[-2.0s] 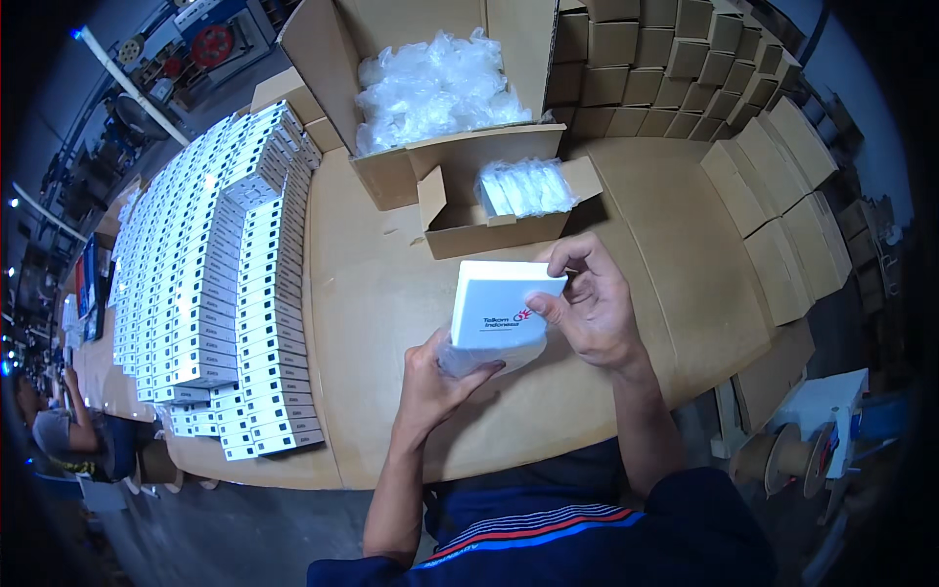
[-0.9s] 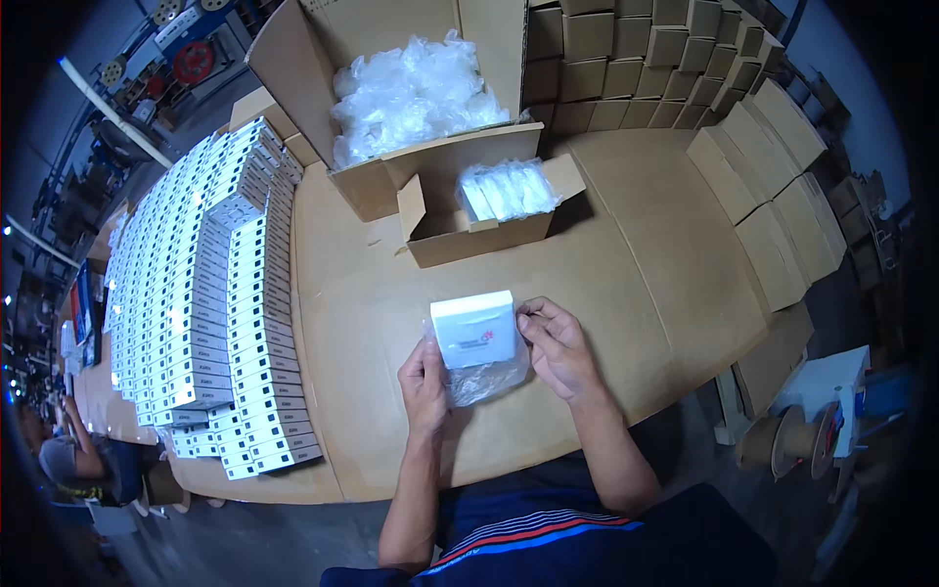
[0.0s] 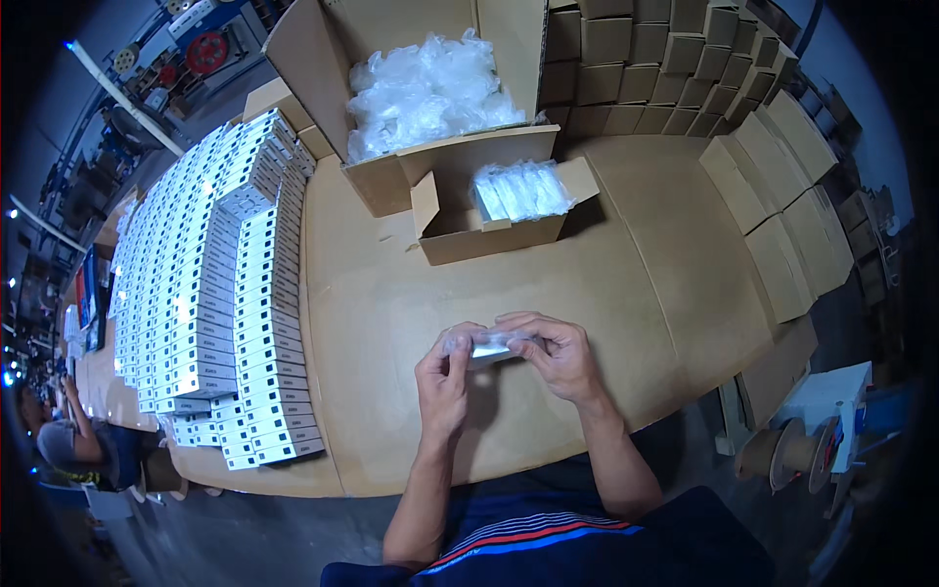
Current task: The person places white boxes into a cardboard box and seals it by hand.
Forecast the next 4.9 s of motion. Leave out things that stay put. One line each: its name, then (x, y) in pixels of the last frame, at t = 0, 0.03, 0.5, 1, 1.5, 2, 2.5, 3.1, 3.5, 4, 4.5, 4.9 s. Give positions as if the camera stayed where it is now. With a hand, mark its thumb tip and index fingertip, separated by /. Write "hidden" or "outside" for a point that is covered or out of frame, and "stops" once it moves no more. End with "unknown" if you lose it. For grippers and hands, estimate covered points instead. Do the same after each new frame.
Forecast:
white Telkom box: (491, 349) (491, 350) (487, 350) (498, 353) (485, 332) (480, 189) (483, 200) (472, 200) stops
clear plastic bag: (490, 343) (490, 344) (485, 341) (492, 355) (479, 339) (475, 179) (480, 193) (469, 197) hidden hidden hidden hidden
white Telkom box: hidden hidden hidden hidden hidden hidden hidden hidden hidden (246, 192) (312, 198) (495, 71)
left hand: (464, 337)/(481, 332) (462, 336)/(480, 334) (443, 327)/(458, 315) (485, 369)/(473, 325) (481, 347)/(475, 311) (455, 279)/(434, 230) (453, 285)/(424, 233) (334, 238)/(312, 202) (258, 202)/(238, 176) (249, 218)/(242, 198) (318, 244)/(298, 218) (392, 98)/(382, 89)
right hand: (507, 347)/(502, 338) (507, 347)/(502, 338) (501, 367)/(492, 341) (510, 367)/(500, 341) (517, 341)/(511, 324) (495, 214)/(500, 197) (487, 216)/(493, 203) (475, 202)/(474, 184) (283, 181)/(260, 163) (283, 184)/(256, 164) (322, 199)/(308, 194) (492, 99)/(474, 93)

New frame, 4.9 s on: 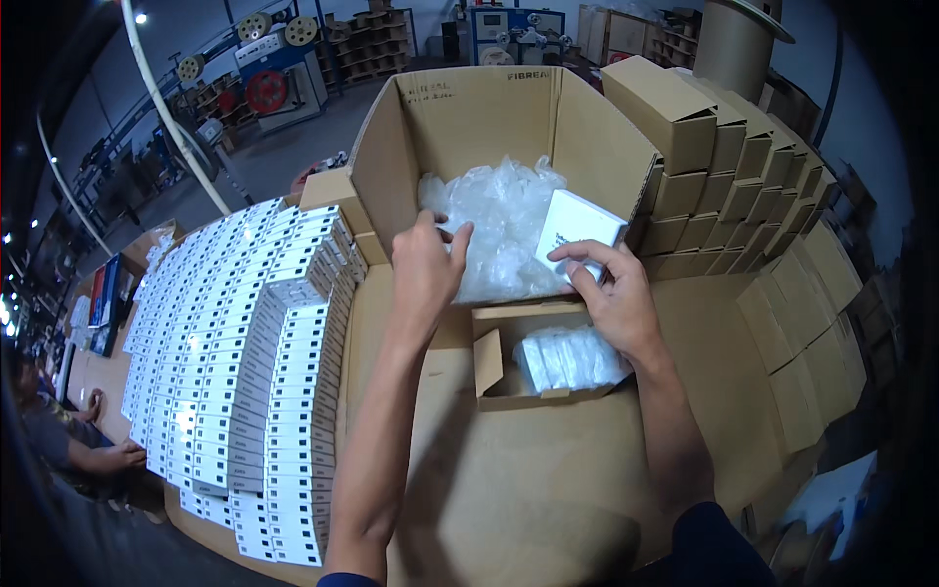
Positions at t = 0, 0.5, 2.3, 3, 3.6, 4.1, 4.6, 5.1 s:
white Telkom box: (578, 235) (513, 146) (577, 468) (581, 485) (589, 463) (593, 466) (575, 491) (531, 480)
clear plastic bag: hidden (476, 190) (515, 509) (530, 525) (521, 480) (518, 508) stops
left hand: (464, 236)/(454, 221) (468, 169)/(459, 154) (487, 515)/(447, 502) (518, 506)/(501, 504) (523, 509)/(505, 484) (528, 520)/(509, 498) (536, 523)/(521, 501) (535, 521)/(506, 480)
right hand: (571, 265)/(554, 257) (494, 174)/(495, 151) (550, 509)/(561, 492) (548, 527)/(562, 510) (561, 497)/(563, 492) (586, 495)/(587, 488) (594, 503)/(603, 498) (567, 489)/(544, 490)

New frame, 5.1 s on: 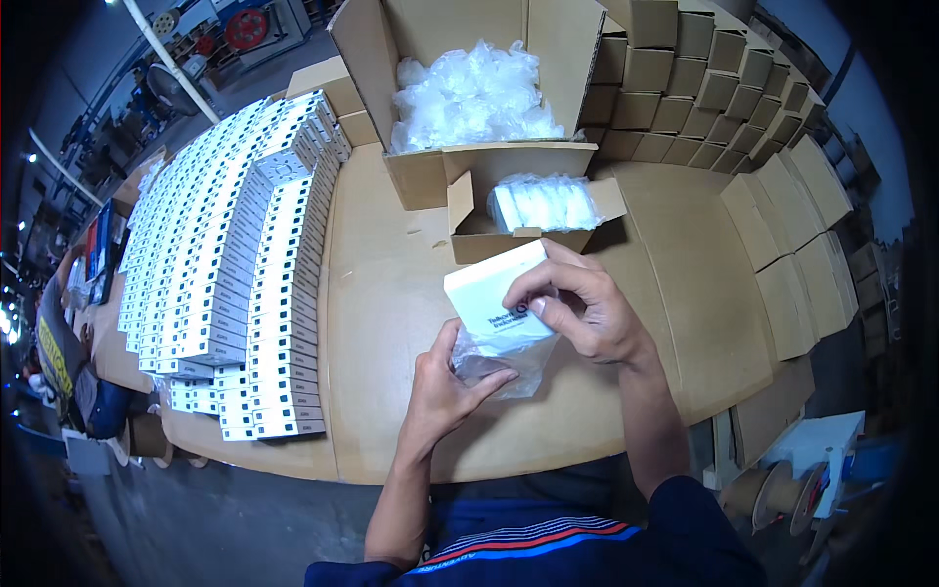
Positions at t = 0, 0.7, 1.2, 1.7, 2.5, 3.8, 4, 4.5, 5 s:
white Telkom box: (502, 298) (486, 290) (495, 302) (499, 306) (491, 316) (488, 337) (502, 332) (508, 334) (529, 192)
clear plastic bag: (502, 361) (485, 363) (493, 359) (496, 354) (491, 316) (487, 328) (489, 329) (500, 337) (524, 187)
left hand: (514, 371)/(482, 323) (499, 372)/(479, 329) (477, 347)/(473, 324) (450, 320)/(464, 307) (443, 319)/(440, 322) (444, 314)/(465, 309) (463, 328)/(455, 296) (503, 345)/(497, 317) (477, 277)/(461, 225)
right hand: (541, 314)/(516, 309) (527, 296)/(519, 280) (517, 322)/(514, 289) (532, 322)/(540, 273) (553, 315)/(544, 294) (516, 348)/(507, 322) (523, 346)/(515, 319) (546, 350)/(538, 331) (542, 224)/(555, 206)

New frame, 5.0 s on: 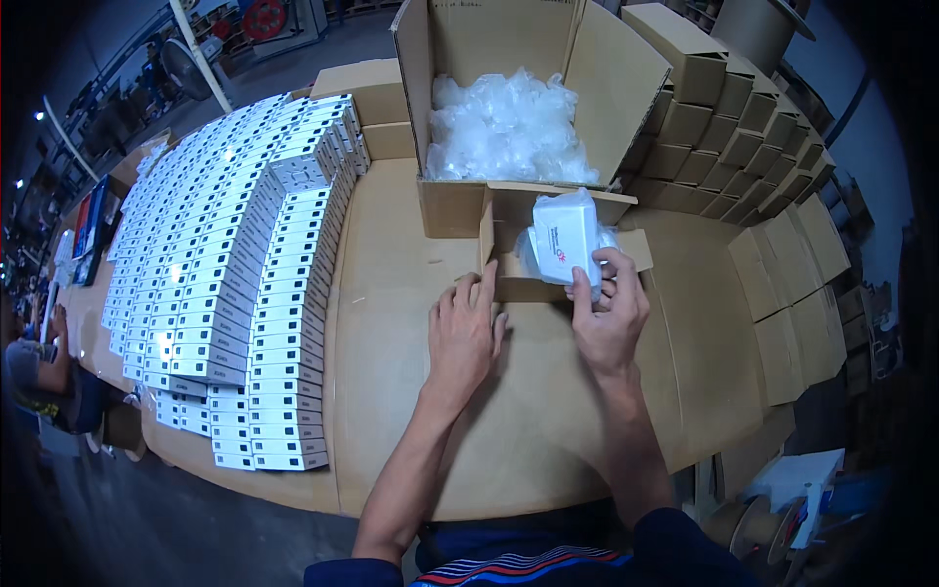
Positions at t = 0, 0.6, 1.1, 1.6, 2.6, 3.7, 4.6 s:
white Telkom box: (566, 239) (529, 248) stops
clear plastic bag: (563, 235) (528, 243) (532, 247) hidden hidden hidden hidden
white Telkom box: hidden hidden hidden hidden (315, 185) (616, 216) (599, 278)
clear plastic bag: hidden hidden hidden hidden hidden (477, 132) (569, 321)
left hand: (499, 318)/(491, 264) (496, 323)/(482, 266) (425, 262)/(391, 201) (306, 176)/(281, 138) (291, 206)/(291, 182) (474, 118)/(463, 115) (559, 313)/(550, 292)
right hand: (577, 274)/(593, 257) (534, 265)/(540, 257) (540, 276)/(543, 262) (367, 188)/(347, 153) (336, 176)/(323, 128) (615, 239)/(602, 226) (590, 307)/(588, 304)

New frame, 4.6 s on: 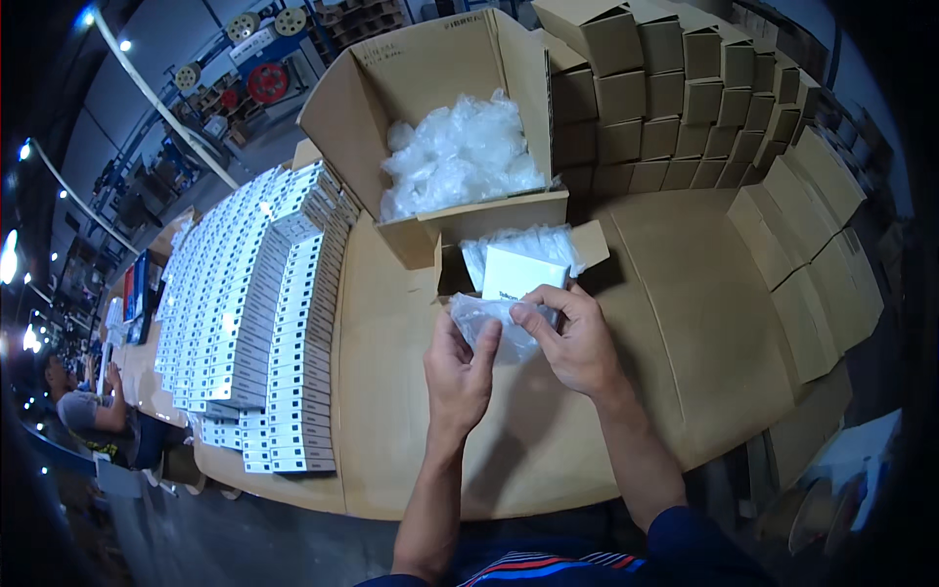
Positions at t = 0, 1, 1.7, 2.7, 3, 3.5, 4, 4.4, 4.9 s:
white Telkom box: (522, 280) (538, 371) (539, 377) (547, 393) (556, 383) (541, 350) (517, 385) (505, 392) (495, 383)
clear plastic bag: (496, 326) (515, 403) (502, 421) (504, 432) (501, 412) (510, 428) (508, 426) (503, 441) (494, 419)
left hand: (479, 319)/(476, 302) (458, 388)/(460, 379) (461, 400)/(470, 413) (478, 386)/(456, 372) (514, 435)/(487, 392) (518, 445)/(499, 410) (513, 441)/(498, 408) (471, 414)/(490, 399) (446, 398)/(470, 382)
right hand: (513, 310)/(520, 306) (560, 366)/(545, 380) (531, 405)/(532, 405) (531, 426)/(541, 418) (537, 418)/(546, 411) (561, 374)/(600, 325) (536, 378)/(552, 348) (515, 369)/(525, 358) (536, 388)/(530, 381)

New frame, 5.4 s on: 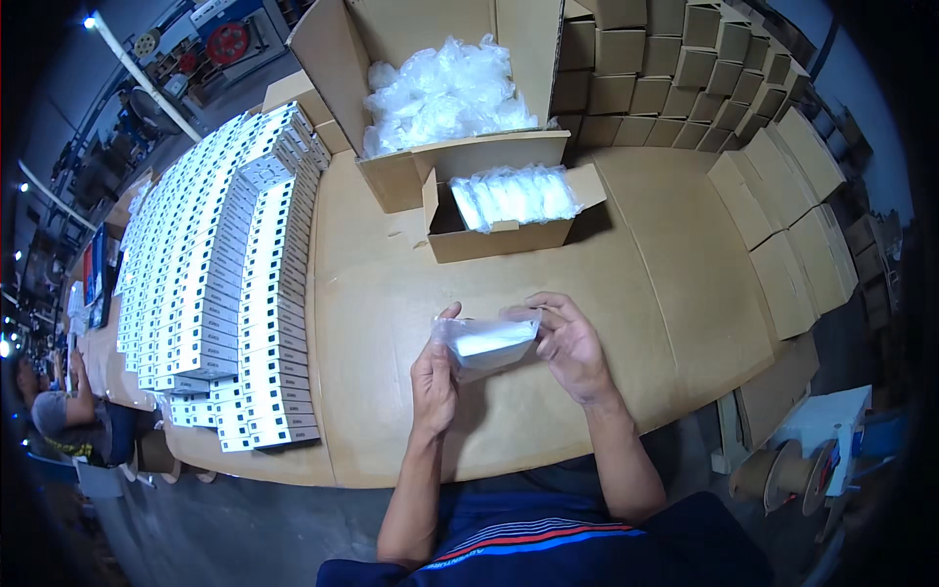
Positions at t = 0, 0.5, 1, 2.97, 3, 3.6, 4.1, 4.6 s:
white Telkom box: (489, 343) (500, 343) (495, 345) (466, 206) (465, 206) hidden hidden (447, 206)
clear plastic bag: (486, 342) (500, 337) (494, 334) (464, 202) (464, 202) hidden hidden (447, 203)
white Telkom box: hidden hidden hidden hidden hidden hidden (280, 153) (259, 185)
left hand: (435, 340)/(455, 309) (473, 337)/(481, 321) (453, 326)/(474, 319) (450, 274)/(438, 232) (449, 274)/(438, 232) (273, 184)/(250, 165) (274, 171)/(265, 147) (255, 215)/(243, 196)
right hand: (536, 334)/(531, 313) (520, 346)/(519, 323) (509, 369)/(501, 344) (465, 226)/(467, 217) (466, 226)/(469, 218) (381, 177)/(371, 158) (304, 156)/(285, 132) (295, 178)/(281, 150)

